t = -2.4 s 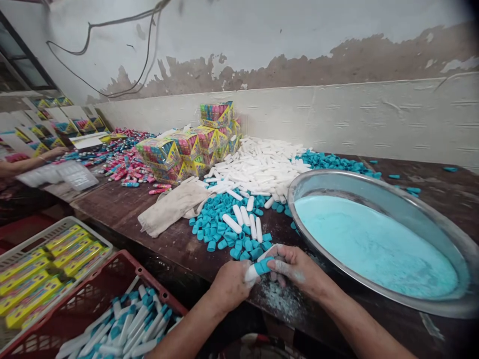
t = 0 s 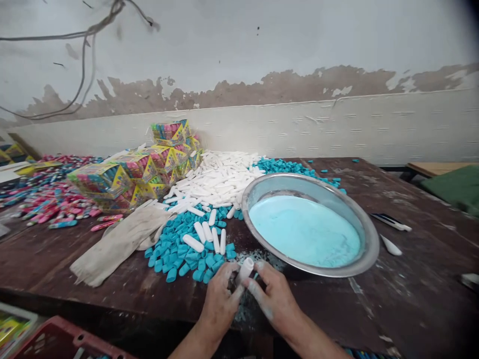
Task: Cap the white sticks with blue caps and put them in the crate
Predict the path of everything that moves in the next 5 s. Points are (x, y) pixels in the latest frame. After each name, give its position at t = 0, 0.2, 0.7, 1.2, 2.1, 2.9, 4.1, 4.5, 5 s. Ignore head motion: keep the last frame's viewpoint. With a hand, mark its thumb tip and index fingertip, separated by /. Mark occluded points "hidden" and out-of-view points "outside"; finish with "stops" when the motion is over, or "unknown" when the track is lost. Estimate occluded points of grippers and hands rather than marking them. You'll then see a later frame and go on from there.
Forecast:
white stick: (245, 271) (251, 271) (282, 230) (274, 229) hidden (298, 225) (186, 272) (188, 278) (212, 295)
blue cap: hidden hidden hidden hidden hidden hidden (226, 248) (216, 256) (229, 285)
left hand: (243, 277)/(243, 272) (241, 285)/(242, 267) (208, 288)/(209, 274) unknown
right hand: (245, 277)/(244, 276) (254, 271)/(250, 275) (285, 230)/(290, 237) (283, 232)/(275, 235) (283, 236)/(280, 243) (310, 233)/(303, 229) (228, 266)/(222, 265) (223, 263)/(219, 265) (241, 286)/(237, 288)

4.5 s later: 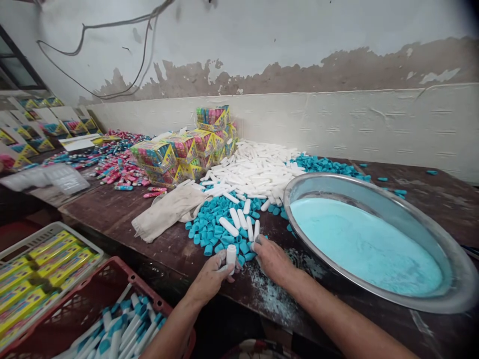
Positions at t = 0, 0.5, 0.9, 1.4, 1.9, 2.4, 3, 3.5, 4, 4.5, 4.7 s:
white stick: (231, 259) (254, 282) (261, 285) (270, 284) (272, 294) (266, 294) (119, 343) hidden hidden hidden hidden
blue cap: (254, 245) (273, 278) (276, 283) (281, 284) (284, 295) (275, 294) hidden hidden hidden hidden hidden
white stick: (228, 226) (228, 226) (228, 226) (228, 226) (228, 226) (228, 226) (228, 226) (232, 228) (271, 256) (334, 254) (342, 243)
left hand: (237, 265)/(241, 266) (250, 295)/(254, 293) (270, 300)/(256, 292) (264, 290)/(261, 288) (262, 296)/(262, 292) (258, 295)/(257, 290) (126, 355)/(123, 345) (224, 226)/(233, 224) (265, 256)/(268, 257) (263, 271)/(261, 253) (250, 278)/(250, 263)
right hand: (261, 254)/(255, 255) (283, 283)/(279, 283) (283, 282)/(281, 290) (285, 288)/(285, 286) (290, 301)/(298, 307) (280, 297)/(289, 298) (282, 279)/(274, 265) (301, 282)/(289, 268) (350, 284)/(336, 262) (353, 263)/(335, 260) (361, 247)/(348, 244)

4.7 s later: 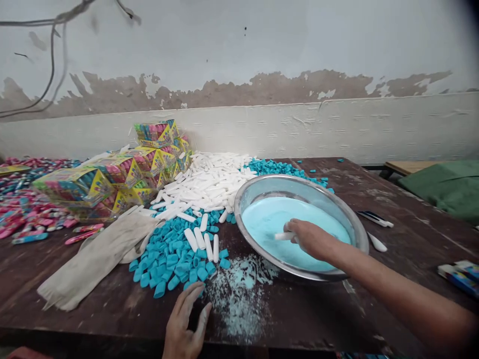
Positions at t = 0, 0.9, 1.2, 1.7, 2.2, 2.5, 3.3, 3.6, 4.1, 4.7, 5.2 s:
white stick: (285, 236) (281, 235) (269, 238) (275, 235) (282, 230) (287, 229) (280, 237) (263, 245) (223, 288) (265, 273) (275, 250)
left hand: (206, 305)/(205, 287) (203, 300)/(204, 287) (203, 300)/(203, 286) (203, 302)/(202, 286) (251, 255)/(254, 240) (292, 231)/(289, 230) (278, 238)/(289, 231) (264, 245)/(271, 235) (225, 288)/(229, 282) (216, 301)/(214, 277) (205, 299)/(203, 282)
right hand: (297, 237)/(288, 237) (287, 237)/(284, 240) (272, 242)/(267, 245) (280, 242)/(278, 248) (289, 238)/(286, 238) (298, 235)/(293, 237) (314, 246)/(300, 232) (311, 250)/(298, 240) (250, 294)/(240, 281) (269, 272)/(261, 269) (275, 239)/(276, 244)

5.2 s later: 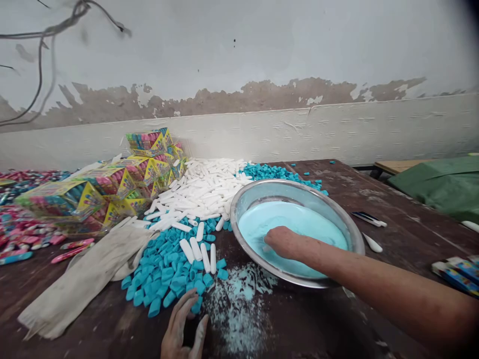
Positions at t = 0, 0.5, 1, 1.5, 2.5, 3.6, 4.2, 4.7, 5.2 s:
white stick: (272, 259) (279, 241) (277, 255) (173, 300) (188, 308) (219, 323) (193, 323) (173, 321) (173, 320)
blue cap: hidden hidden hidden hidden (220, 301) (230, 314) (203, 309) (180, 307) (180, 306)
left hand: (202, 316)/(199, 298) (205, 311)/(203, 293) (280, 260)/(284, 246) (180, 302)/(185, 300) (196, 311)/(204, 303) (226, 327)/(218, 328) (201, 323)/(196, 329) (185, 313)/(186, 318) (186, 311)/(188, 315)
right hand: (273, 246)/(273, 251) (286, 248)/(280, 248) (282, 254)/(283, 259) (233, 282)/(232, 290) (228, 299)/(226, 300) (232, 317)/(232, 320) (217, 294)/(214, 303) (211, 285)/(209, 282) (225, 263)/(226, 270)

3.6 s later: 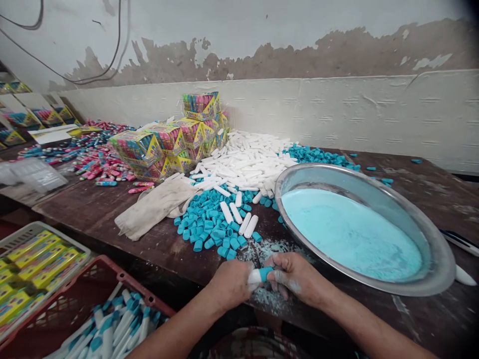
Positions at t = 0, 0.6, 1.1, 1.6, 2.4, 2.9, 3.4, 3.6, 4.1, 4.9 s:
white stick: (254, 277) (230, 269) (215, 261) (216, 261) (221, 264) (221, 265) (218, 267) (231, 288) (234, 260) (249, 278)
blue cap: (266, 274) (239, 262) (221, 253) (222, 253) (226, 257) (226, 258) (222, 261) (237, 284) (239, 253) (259, 273)
white stick: (251, 226) (251, 226) (254, 227) (253, 227) (251, 229) (250, 230) (251, 251) stops
white stick: (245, 223) (245, 223) (245, 223) (245, 223) (245, 223) (243, 226) (241, 247) stops
left hand: (259, 283)/(250, 281) (237, 272)/(231, 274) (226, 259)/(225, 263) (228, 258)/(227, 262) (233, 261)/(231, 265) (232, 260)/(232, 263) (232, 263)/(228, 270) (244, 282)/(242, 287) (248, 259)/(242, 266) (251, 281)/(247, 281)
right hand: (271, 278)/(271, 280) (256, 255)/(252, 261) (246, 247)/(244, 243) (262, 233)/(261, 239) unknown

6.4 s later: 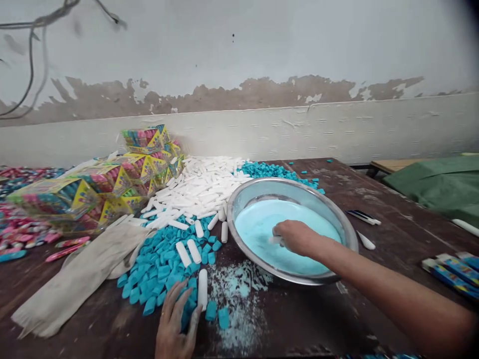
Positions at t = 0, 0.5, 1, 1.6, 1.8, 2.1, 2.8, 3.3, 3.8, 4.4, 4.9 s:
white stick: (276, 239) (260, 242) (260, 242) (261, 243) (261, 243) (274, 239) (284, 235) (220, 245) (175, 317) (203, 323) (215, 322)
blue cap: (224, 318) (224, 318) (224, 318) (224, 318) (224, 318) (224, 318) (224, 318) (224, 318) (222, 318) (224, 302) (229, 306)
left hand: (195, 307)/(194, 289) (194, 304)/(193, 289) (192, 303)/(193, 289) (192, 304)/(193, 290) (192, 304)/(193, 291) (215, 290)/(217, 273) (282, 239)/(280, 240) (227, 254)/(229, 252) (182, 319)/(186, 319) (207, 331)/(204, 340) (221, 332)/(217, 340)
right hand: (284, 239)/(281, 242) (261, 245)/(255, 244) (270, 242)/(265, 247) unknown

